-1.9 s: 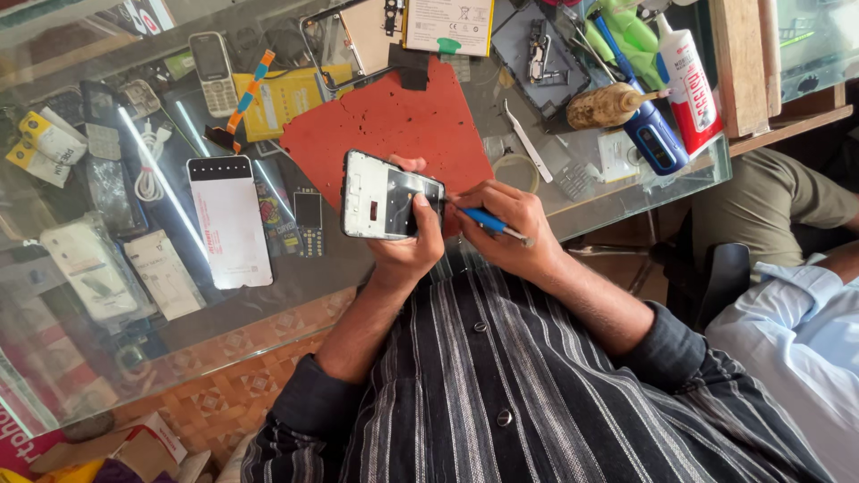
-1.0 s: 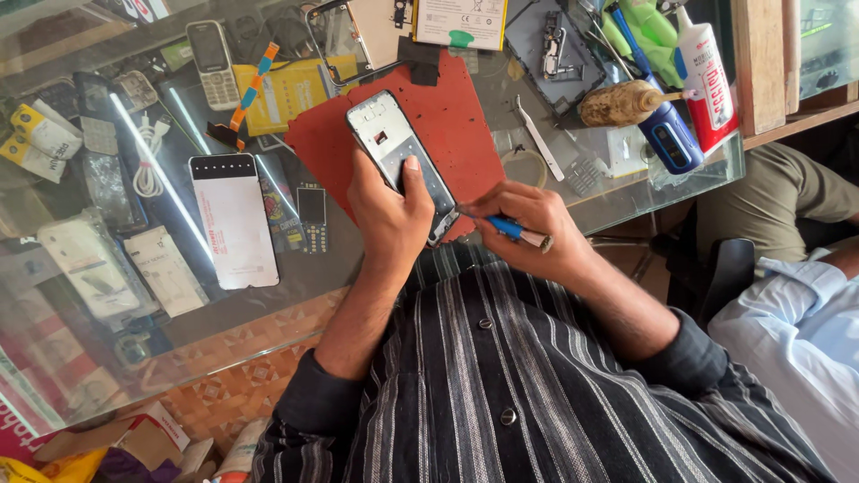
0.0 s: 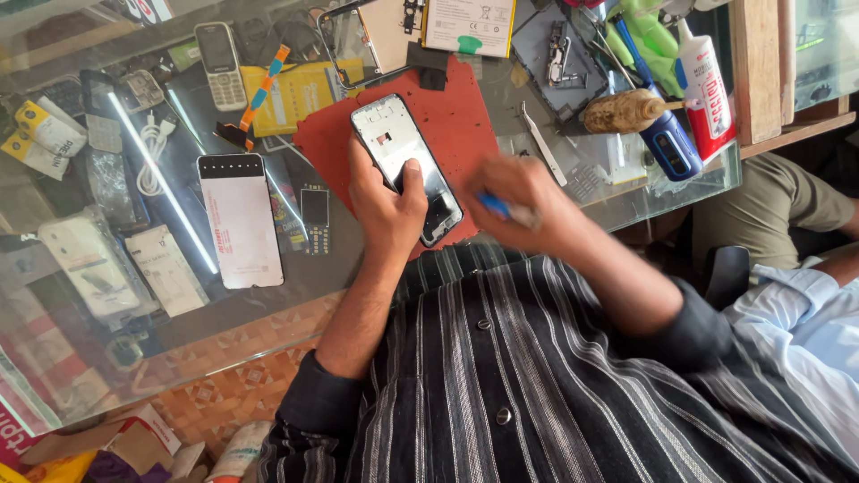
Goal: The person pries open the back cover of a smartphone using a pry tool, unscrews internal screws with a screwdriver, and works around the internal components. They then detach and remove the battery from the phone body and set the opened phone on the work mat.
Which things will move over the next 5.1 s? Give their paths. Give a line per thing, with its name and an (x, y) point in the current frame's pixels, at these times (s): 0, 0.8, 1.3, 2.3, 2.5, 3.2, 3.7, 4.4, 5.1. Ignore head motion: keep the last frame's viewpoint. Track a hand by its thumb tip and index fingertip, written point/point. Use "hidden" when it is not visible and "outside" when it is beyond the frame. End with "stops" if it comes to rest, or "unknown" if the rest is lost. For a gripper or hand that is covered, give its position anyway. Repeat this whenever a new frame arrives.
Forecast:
opened smartphone body: (407, 169) (418, 177) (421, 177) (409, 162) (408, 163) (413, 163) (411, 162) (401, 166) (386, 165)
blue-handled pry tool: (498, 207) (456, 125) (478, 133) (524, 198) (504, 174) (492, 124) (466, 103) (453, 152) (485, 244)
left hand: (412, 162)/(375, 120) (423, 170)/(385, 120) (426, 169)/(396, 124) (413, 156)/(377, 102) (411, 157)/(360, 90) (414, 155)/(366, 94) (413, 153)/(366, 86) (401, 159)/(357, 90) (387, 158)/(341, 93)
right hand: (464, 196)/(470, 190) (428, 128)/(423, 117) (452, 135)/(450, 126) (501, 212)/(496, 195) (473, 172)/(473, 157) (454, 124)/(461, 133) (442, 113)/(439, 101) (436, 160)/(421, 140) (458, 233)/(445, 221)

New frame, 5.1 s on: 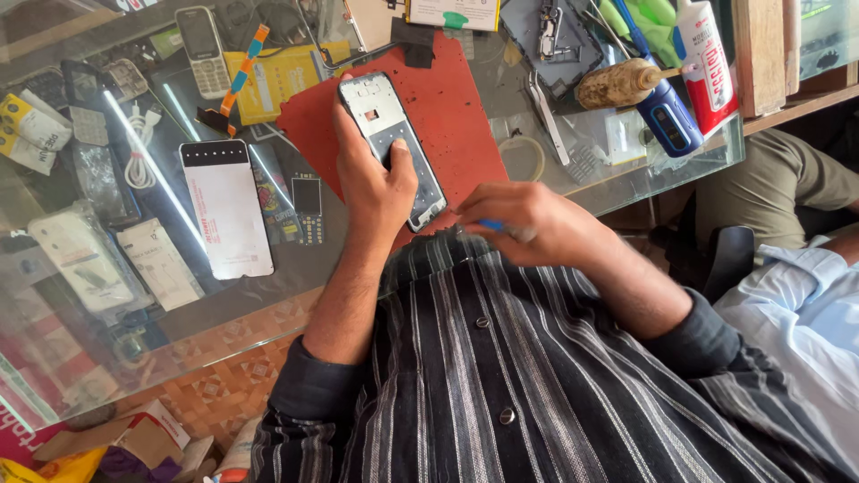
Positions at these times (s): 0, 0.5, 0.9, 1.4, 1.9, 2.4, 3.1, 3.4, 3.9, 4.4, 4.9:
opened smartphone body: (392, 150) (395, 153) (395, 152) (391, 152) (415, 183) (420, 182) (431, 180) (430, 178) (428, 179) (411, 187) (401, 215)
blue-handled pry tool: (494, 225) (463, 161) (478, 199) (496, 229) (458, 143) (466, 130) (493, 127) (498, 211) (490, 147) (492, 160) (481, 171)
left hand: (393, 143)/(345, 78) (395, 146)/(346, 81) (397, 144)/(348, 80) (394, 145)/(345, 83) (419, 174)/(384, 97) (424, 173)/(390, 101) (435, 172)/(407, 96) (432, 169)/(406, 94) (433, 169)/(407, 93) (419, 180)/(390, 135) (406, 201)/(383, 109)
right hand: (467, 216)/(453, 204) (440, 168)/(434, 156) (463, 199)/(447, 193) (473, 221)/(458, 213) (437, 148)/(428, 120) (447, 136)/(441, 112) (474, 134)/(474, 123) (479, 195)/(483, 190) (475, 148)/(458, 123) (521, 180)/(502, 138) (544, 146)/(544, 117)

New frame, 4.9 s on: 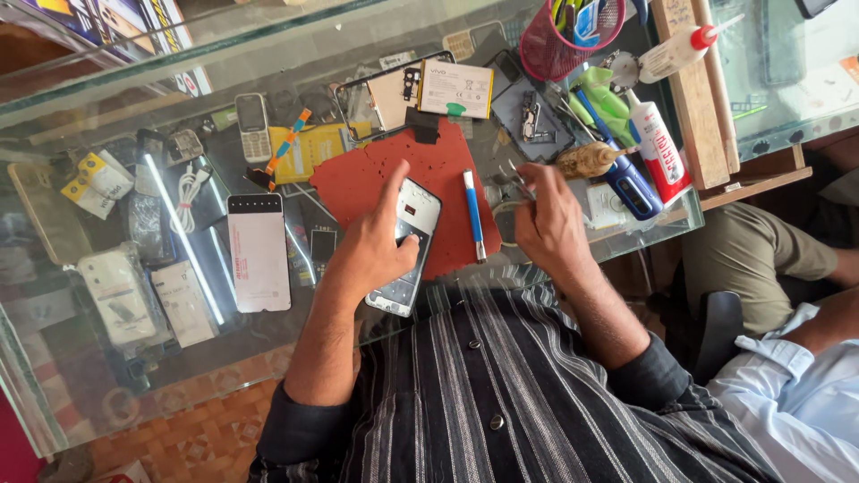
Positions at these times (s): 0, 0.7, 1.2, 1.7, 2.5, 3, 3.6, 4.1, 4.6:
opened smartphone body: (404, 248) (401, 250) (415, 245) (433, 249) (414, 264) (383, 225) (453, 249) (497, 282) (510, 300)
blue-handled pry tool: (474, 215) (474, 215) (479, 201) (640, 254) stops
metal tweezers: (522, 184) (540, 189) (517, 209) (495, 229) hidden hidden hidden (522, 251) (519, 253)
left hand: (409, 237)/(394, 161) (406, 239)/(404, 173) (418, 232)/(401, 160) (429, 229)/(412, 167) (423, 237)/(412, 173) (346, 192)/(367, 194) (497, 275)/(439, 216) (520, 290)/(503, 289) (517, 309)/(516, 308)
right hand: (526, 195)/(524, 172) (530, 185)/(533, 174) (478, 225)/(462, 194) (483, 223)/(477, 214) (461, 252)/(453, 240) (464, 236)/(468, 227) (511, 252)/(506, 237) (530, 258)/(524, 244) (530, 271)/(523, 250)

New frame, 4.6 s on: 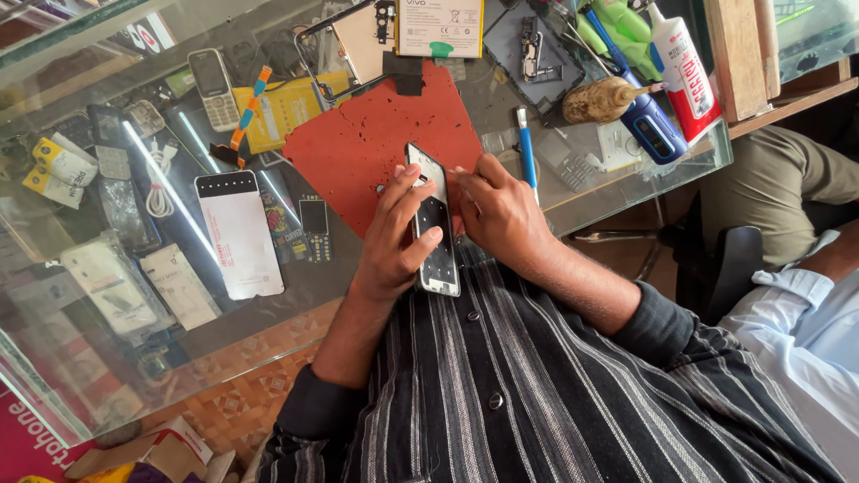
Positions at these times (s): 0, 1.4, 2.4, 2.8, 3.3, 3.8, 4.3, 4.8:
opened smartphone body: (432, 221) (445, 223) (413, 220) (405, 214) (414, 211) (424, 214) (475, 239) (466, 237)
metal tweezers: (463, 177) (489, 183) hidden hidden hidden hidden hidden hidden
left hand: (445, 231)/(433, 228) (482, 223)/(435, 218) (455, 223)/(399, 211) (453, 222)/(387, 200) (460, 229)/(396, 198) (471, 226)/(414, 204) (482, 237)/(480, 248) (469, 233)/(465, 244)
right hand: (464, 193)/(455, 172) (499, 198)/(486, 181) (472, 199)/(456, 178) (467, 186)/(450, 170) (464, 168)/(444, 156) (491, 185)/(473, 173) (486, 197)/(482, 191) (479, 195)/(475, 194)

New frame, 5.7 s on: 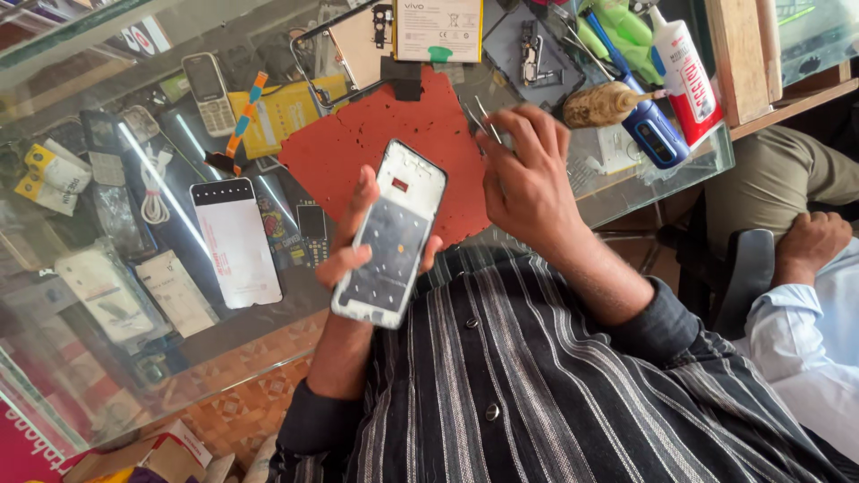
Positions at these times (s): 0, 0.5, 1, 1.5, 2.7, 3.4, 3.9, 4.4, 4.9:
opened smartphone body: (391, 233) (414, 271) (407, 284) (397, 283) (364, 218) (382, 217) (375, 209) (375, 206) (399, 220)
blue-handled pry tool: (531, 175) (531, 175) (531, 175) (531, 175) (513, 145) (450, 192) (462, 182) (450, 165) (469, 188)
left hand: (368, 253)/(369, 169) (460, 278)/(400, 282) (460, 286)/(393, 289) (453, 286)/(378, 294) (418, 230)/(347, 204) (427, 224)/(367, 209) (429, 218)/(358, 195) (429, 214)/(360, 188) (421, 228)/(398, 194)
right hand: (495, 164)/(485, 141) (463, 204)/(467, 202) (464, 214)/(468, 208) (479, 188)/(489, 193) (513, 158)/(534, 147) (473, 217)/(449, 176) (468, 208)/(439, 161) (457, 185)/(424, 140) (485, 222)/(451, 173)

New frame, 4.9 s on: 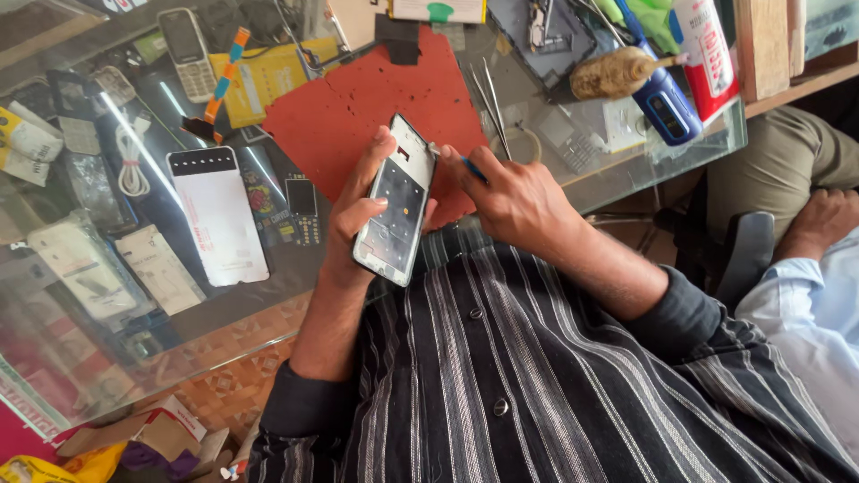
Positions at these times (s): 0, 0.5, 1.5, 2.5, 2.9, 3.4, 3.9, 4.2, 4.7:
opened smartphone body: (395, 200) (411, 208) (363, 185) (406, 192) (380, 177) stops
blue-handled pry tool: (472, 168) (474, 180) (435, 138) (479, 167) (393, 150) (397, 137) (413, 127) (409, 125) (422, 151)
left hand: (418, 209)/(394, 173) (410, 218)/(367, 153) (415, 197)/(355, 162) (434, 203)/(414, 209) (393, 234)/(303, 120) (372, 162)/(315, 101) (376, 164)/(323, 100) stops
right hand: (485, 204)/(451, 152) (477, 209)/(451, 155) (453, 169)/(412, 116) (484, 184)/(463, 134) (416, 170)/(383, 123) (397, 159)/(356, 116) (417, 154)/(386, 110) (412, 156)/(384, 109) (431, 183)/(406, 134)

